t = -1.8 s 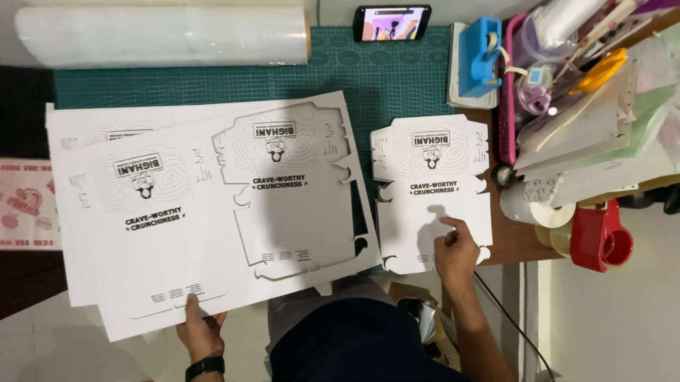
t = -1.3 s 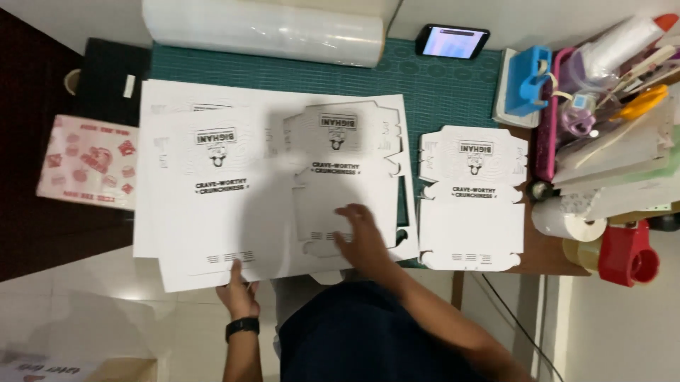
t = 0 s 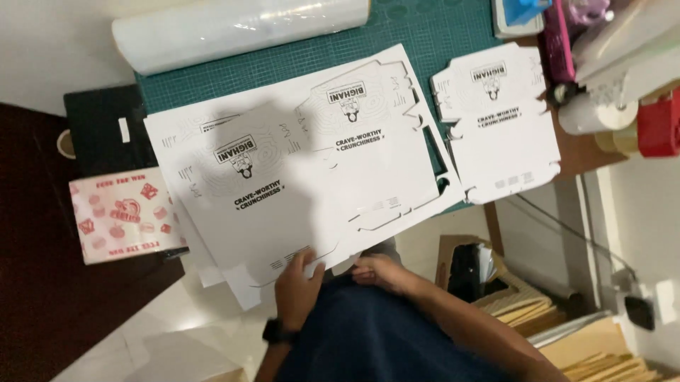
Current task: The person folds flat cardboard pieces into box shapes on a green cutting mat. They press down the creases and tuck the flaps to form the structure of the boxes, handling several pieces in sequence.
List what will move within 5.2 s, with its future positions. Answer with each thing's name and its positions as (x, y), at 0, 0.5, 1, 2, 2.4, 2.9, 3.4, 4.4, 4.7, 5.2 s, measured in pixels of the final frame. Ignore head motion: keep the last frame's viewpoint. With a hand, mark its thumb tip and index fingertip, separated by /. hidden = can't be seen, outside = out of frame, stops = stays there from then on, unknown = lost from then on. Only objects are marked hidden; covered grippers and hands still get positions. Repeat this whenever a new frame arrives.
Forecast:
large white printed die-cut cardboard sheet: (306, 175) (312, 172) (314, 168) (314, 171) (316, 173) (323, 164) (321, 167) (310, 180) (308, 177) (303, 171)
left hand: (323, 264)/(314, 253) (330, 257)/(325, 190) (335, 249)/(323, 188) (336, 244)/(319, 188) (335, 244)/(315, 186) (323, 245)/(314, 188) (324, 243)/(313, 187) (213, 275)/(219, 283) (225, 260)/(223, 274) (226, 253)/(225, 272)
right hand: (354, 260)/(352, 266) (362, 242)/(339, 248) (366, 237)/(345, 245) (372, 234)/(351, 242) (352, 221)/(337, 238) (336, 234)/(335, 250) (335, 236)/(334, 253) (374, 247)/(388, 248) (244, 257)/(265, 272) (226, 274)/(244, 271)

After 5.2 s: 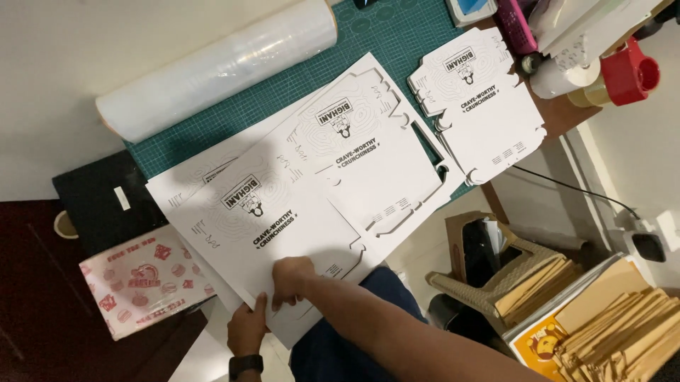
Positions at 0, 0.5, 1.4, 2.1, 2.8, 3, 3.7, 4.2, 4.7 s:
left hand: (263, 292)/(265, 310) (262, 299)/(267, 314) (224, 263)/(217, 273) (215, 241)/(212, 254) (214, 251)/(210, 266) (207, 233)/(201, 251) (199, 223)/(194, 244) (190, 217)/(184, 222) (190, 214)/(181, 225)
right hand: (272, 312)/(289, 304) (276, 306)/(290, 305) (270, 234)/(276, 238) (216, 256)/(234, 255) (213, 250)/(230, 248) (208, 240)/(226, 244) (205, 230)/(224, 241) (189, 217)/(217, 227) (185, 210)/(210, 227)

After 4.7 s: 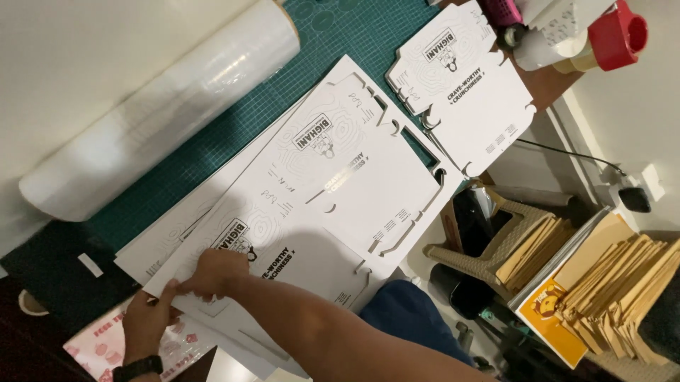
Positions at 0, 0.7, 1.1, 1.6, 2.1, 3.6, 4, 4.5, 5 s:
large white printed die-cut cardboard sheet: (303, 214) (306, 217) (305, 216) (304, 214) (308, 211) (308, 212) (310, 214) (316, 218) (307, 222)
left hand: (175, 281)/(168, 291) (178, 294)/(174, 314) (176, 289)/(170, 310) (172, 291)/(164, 309) (176, 288)/(171, 302) (219, 311)/(184, 311) (218, 312)/(213, 324) (227, 318)/(224, 327) (235, 315)/(226, 327)
right hand: (170, 290)/(203, 298) (195, 287)/(201, 295) (173, 296)/(202, 300) (181, 292)/(201, 298) (200, 306)/(223, 302) (220, 302)/(245, 308) (218, 306)/(238, 307) (237, 327)/(260, 323) (234, 327)/(256, 325)

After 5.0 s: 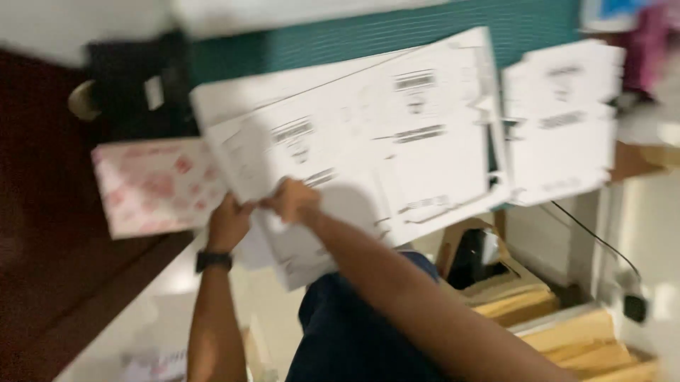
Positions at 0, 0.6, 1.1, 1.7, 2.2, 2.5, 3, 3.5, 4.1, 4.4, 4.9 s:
left hand: (257, 200)/(242, 207) (251, 183)/(247, 203) (250, 184)/(239, 198) (241, 184)/(238, 200) (249, 186)/(245, 207) (266, 211)/(243, 201) (261, 219)/(242, 205) (258, 211)/(230, 183) (291, 206)/(239, 171) (364, 138)/(299, 99) (366, 139)/(298, 104)
right hand: (260, 203)/(276, 214) (265, 198)/(285, 209) (270, 197)/(287, 213) (275, 212)/(287, 219) (268, 219)/(281, 223) (274, 219)/(282, 221) (274, 217)/(282, 219) (324, 100)/(319, 83) (318, 109)/(314, 86) (314, 109)/(306, 90) (317, 105)/(312, 92)

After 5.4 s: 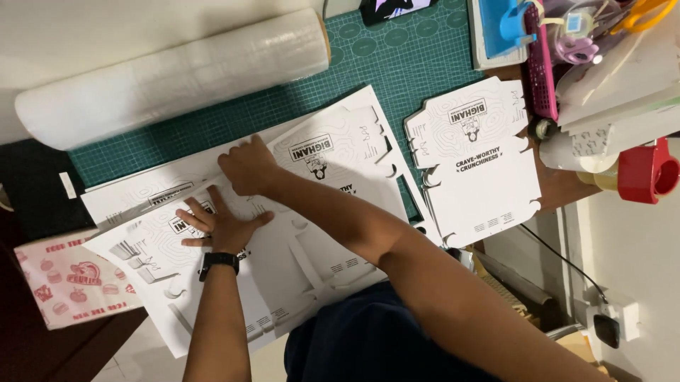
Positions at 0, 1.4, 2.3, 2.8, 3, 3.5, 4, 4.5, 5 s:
large white printed die-cut cardboard sheet: (271, 221) (280, 233) (276, 230) (275, 225) (274, 226) (270, 226) (271, 229) (271, 233) (277, 231)
left hand: (270, 215)/(206, 186) (254, 208)/(196, 189) (248, 198)/(189, 195) (239, 193)/(188, 194) (239, 191)/(185, 192) (240, 195)/(190, 193) (242, 195)/(191, 195) (242, 196)/(182, 191) (249, 196)/(199, 195)
right hand: (235, 176)/(235, 170) (260, 197)/(262, 179) (245, 180)/(254, 179) (239, 181)/(250, 182) (237, 189)/(248, 180) (257, 169)/(254, 173) (252, 196)/(257, 182) (247, 182)/(252, 203) (246, 179)/(250, 193)

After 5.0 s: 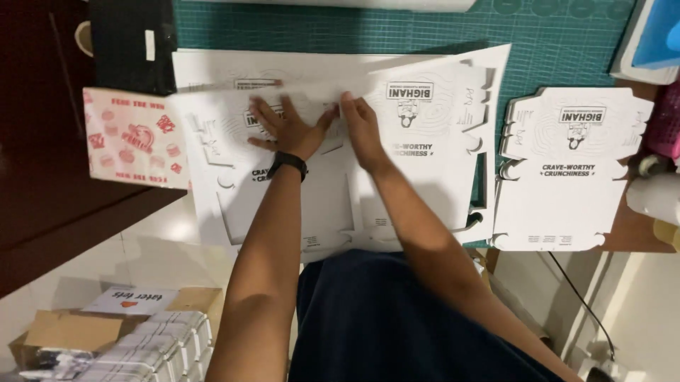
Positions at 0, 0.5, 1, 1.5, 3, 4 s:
left hand: (331, 112)/(281, 93) (338, 137)/(281, 104) (331, 138)/(278, 105) (341, 166)/(289, 114) (340, 161)/(287, 110) (341, 182)/(300, 124)
right hand: (344, 88)/(336, 107) (334, 138)/(347, 119) (344, 149)/(356, 124) (349, 152)/(353, 138) (333, 160)/(339, 154) (335, 162)/(340, 158)

